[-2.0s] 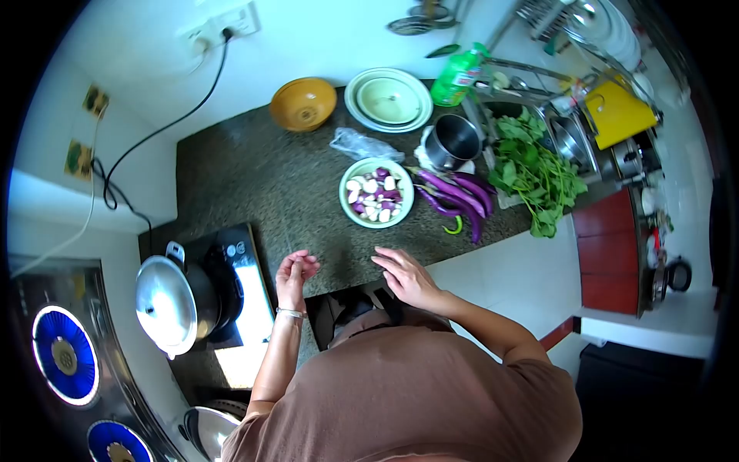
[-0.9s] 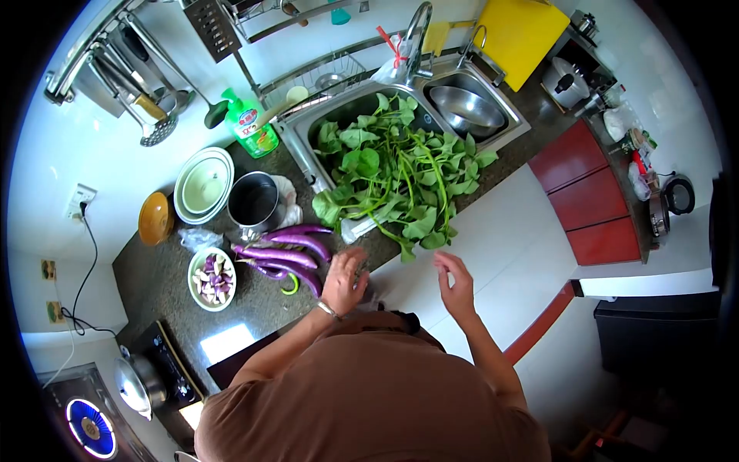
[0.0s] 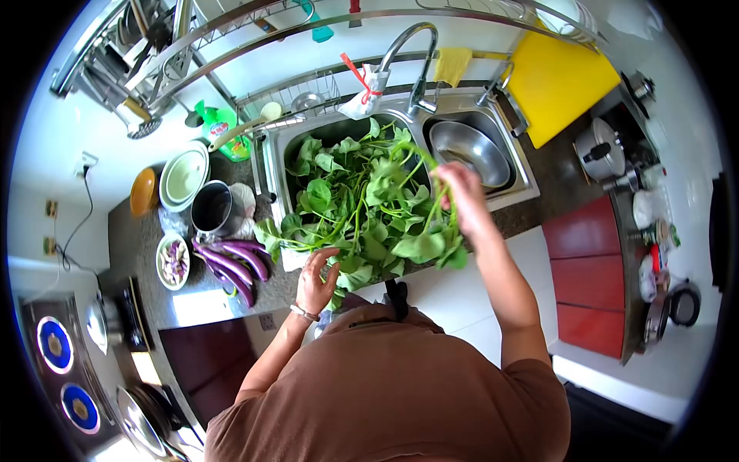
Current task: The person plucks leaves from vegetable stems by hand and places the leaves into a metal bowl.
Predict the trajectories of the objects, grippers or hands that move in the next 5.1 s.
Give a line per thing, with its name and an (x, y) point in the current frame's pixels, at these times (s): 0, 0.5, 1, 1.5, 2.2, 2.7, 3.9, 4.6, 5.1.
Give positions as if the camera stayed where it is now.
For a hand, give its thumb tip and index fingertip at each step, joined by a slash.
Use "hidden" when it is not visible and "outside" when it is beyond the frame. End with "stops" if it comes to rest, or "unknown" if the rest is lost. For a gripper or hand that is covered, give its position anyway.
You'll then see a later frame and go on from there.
leafy vegetable stem: (427, 191) (423, 175) (401, 194) (418, 206) (452, 218) (420, 233) hidden hidden hidden
left hand: (336, 266)/(336, 253) (352, 259)/(349, 246) (422, 204)/(415, 195) (432, 227)/(436, 205) (462, 226)/(464, 223) (434, 236)/(439, 245) outside outside outside
right hand: (436, 169)/(436, 175) (450, 173)/(444, 172) (426, 193)/(415, 186) (441, 220)/(429, 217) (465, 218)/(461, 212) (444, 232)/(433, 225) (263, 409)/(250, 414) (186, 431)/(182, 432) (185, 441)/(179, 440)

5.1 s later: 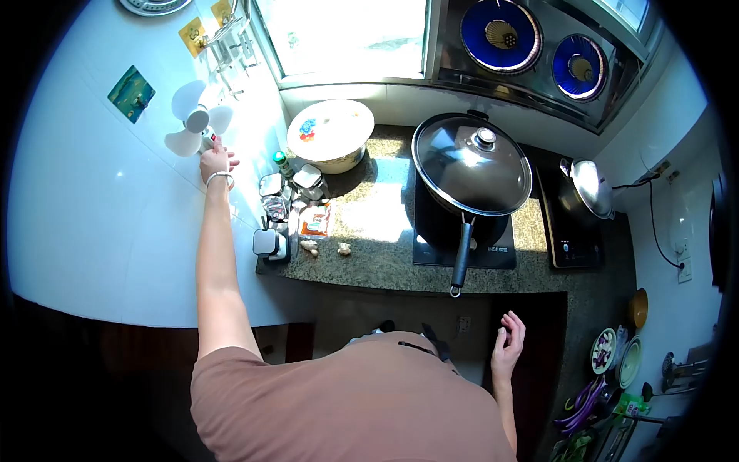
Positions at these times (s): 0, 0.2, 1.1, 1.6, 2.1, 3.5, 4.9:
left hand: (218, 135)/(226, 150) (219, 137)/(227, 145) (554, 420)/(544, 424) outside outside outside outside
right hand: (504, 331)/(506, 317) (503, 330)/(506, 316) outside outside outside outside outside

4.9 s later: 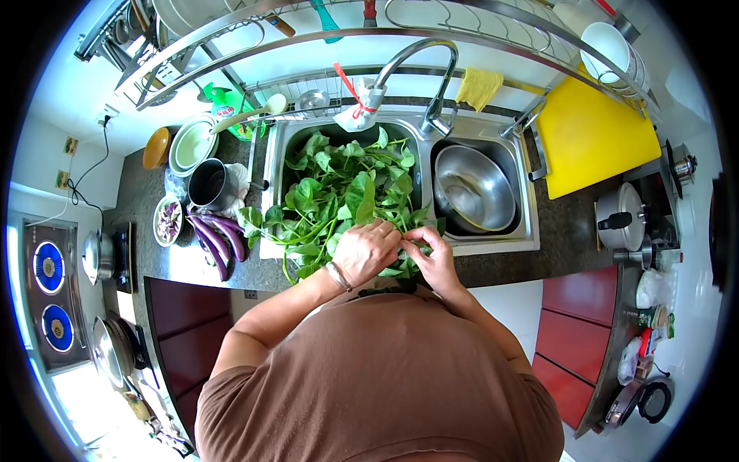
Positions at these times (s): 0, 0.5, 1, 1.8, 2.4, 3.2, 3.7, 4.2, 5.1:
leafy vegetable stem: (398, 229) (445, 206) (446, 208) (439, 207) (437, 217) (429, 225) (397, 233) (444, 219) (461, 210)
handful of green leaves: hidden hidden (397, 226) (395, 268) (382, 221) (377, 282) (372, 272) (305, 214) (418, 199)
left hand: (394, 246)/(392, 242) (342, 200)/(340, 206) (415, 224)/(427, 226) (424, 240)/(427, 253) (380, 195)/(381, 199) (411, 258)/(412, 269) (379, 234)/(377, 232) (296, 196)/(306, 197) (437, 228)/(441, 216)
right hand: (403, 243)/(407, 238) (463, 217)/(461, 211) (480, 227)/(476, 226) (471, 236)/(470, 233) (477, 235)/(475, 231) (424, 259)/(422, 251) (407, 245)/(407, 236) (460, 211)/(454, 205) (500, 239)/(492, 233)

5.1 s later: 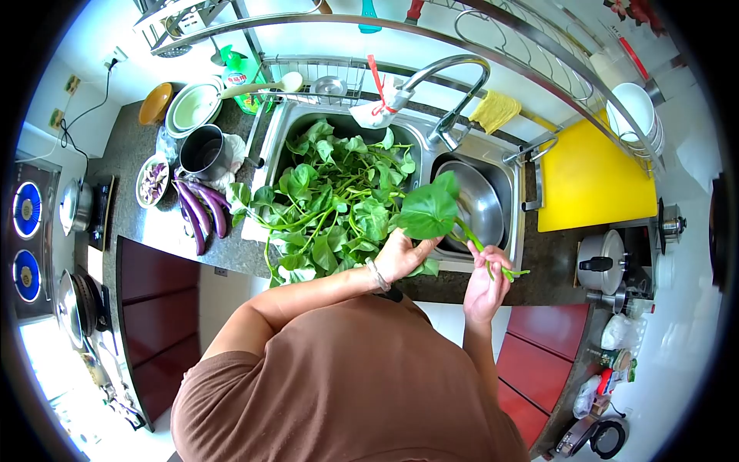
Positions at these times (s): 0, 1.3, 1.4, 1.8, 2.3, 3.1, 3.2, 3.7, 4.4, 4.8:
large metal bowl: (471, 204) (471, 204) (471, 204) (471, 204) (461, 208) (501, 205) (498, 204) (361, 224) (139, 315) (149, 311)
leafy vegetable stem: (462, 229) (437, 248) (431, 256) (426, 271) (426, 272) (451, 295) (487, 294) (461, 220) stops
bunch of purple eggplants: (201, 210) (201, 210) (201, 210) (201, 210) (201, 210) (201, 210) (201, 210) (201, 210) (201, 210) (185, 208)
handful of green leaves: (427, 211) (417, 247) (409, 208) (466, 182) (135, 288) stops
left hand: (436, 243)/(441, 231) (412, 226)/(405, 217) (394, 200)/(388, 197) (468, 156)/(469, 162) (432, 193)/(420, 185) (466, 177)/(464, 170) (454, 178)/(457, 165) (286, 266)/(275, 233) (145, 376)/(136, 370) (139, 360)/(131, 352)
right hand: (497, 265)/(490, 258) (464, 261)/(461, 248) (464, 262)/(458, 251) (469, 282)/(459, 273) (468, 286)/(458, 279) (522, 310)/(513, 306) (538, 306)/(529, 302) (482, 256)/(479, 255) (225, 266)/(214, 236) (192, 228)/(201, 187)

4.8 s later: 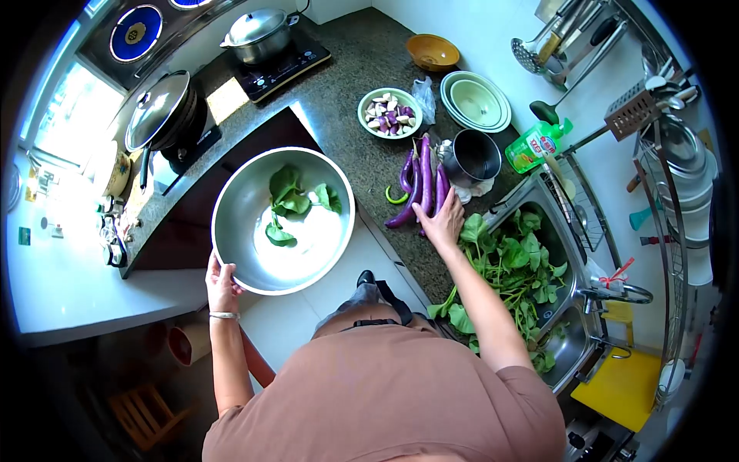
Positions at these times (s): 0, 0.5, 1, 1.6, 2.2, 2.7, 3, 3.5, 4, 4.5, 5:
large metal bowl: (283, 221) (298, 207) (304, 209) (298, 212) (365, 218) (411, 219) (412, 213) (435, 224) (452, 232) (461, 240) (461, 240)
leafy vegetable stem: hidden hidden hidden hidden hidden hidden hidden hidden (519, 310) (555, 325) (611, 324)
bunch of purple eggplants: (424, 182) (413, 170) (411, 155) (404, 150) (415, 130) stops
pile of leafy greens: (506, 277) (506, 277) (506, 277) (506, 277) (506, 277) (506, 277) (508, 287) (518, 291) (520, 298) stops
left hand: (231, 263)/(223, 243) (242, 239)/(237, 219) (243, 236)/(238, 213) (242, 243)/(236, 220) (301, 232)/(301, 205) (350, 219)/(353, 192) (349, 217)/(350, 190) (372, 226)/(371, 201) (386, 240)/(379, 217) (370, 290)/(377, 287) (514, 346)/(520, 339)
right hand: (415, 206)/(456, 186) (387, 204)/(414, 167) (405, 165)/(427, 136) (405, 131)/(426, 109) (420, 136)/(434, 123) (486, 243)/(495, 230) (474, 275)/(480, 259) (486, 308)/(489, 287) (540, 312)/(540, 305) (568, 316)/(572, 310) (605, 340)/(607, 333)

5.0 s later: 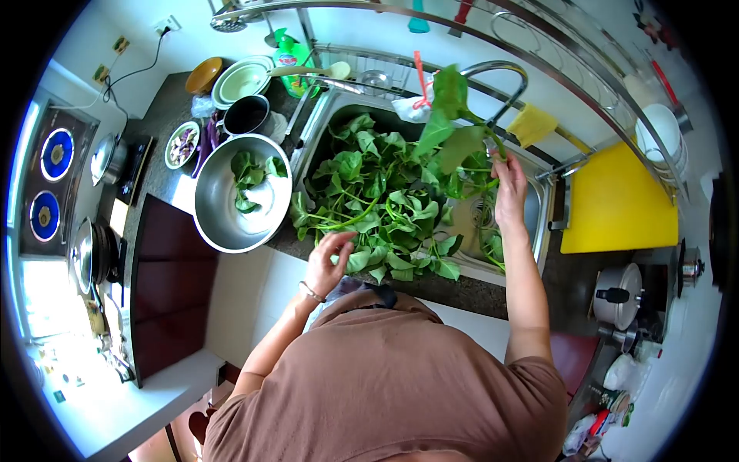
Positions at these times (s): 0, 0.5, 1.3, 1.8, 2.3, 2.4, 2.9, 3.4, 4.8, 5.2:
leafy vegetable stem: (476, 136) (540, 194) (441, 203) (419, 219) (420, 220) (420, 220) (433, 205) (452, 205) (443, 194) (470, 194)
left hand: (351, 246)/(354, 234) (358, 244)/(365, 238) (347, 180)/(351, 175) (374, 222)/(392, 210) (392, 222)/(396, 232) (396, 232)/(392, 244) (319, 169)/(331, 172) (346, 197)/(352, 201) (316, 160)/(326, 164) (257, 186)/(250, 167)
right hand: (496, 161)/(493, 151) (542, 196)/(534, 192) (440, 194)/(453, 222) (422, 207)/(444, 231) (424, 207)/(449, 230) (423, 207)/(448, 229) (440, 195)/(459, 224) (462, 192)/(456, 182) (459, 185)/(464, 203) (480, 181)/(472, 208)

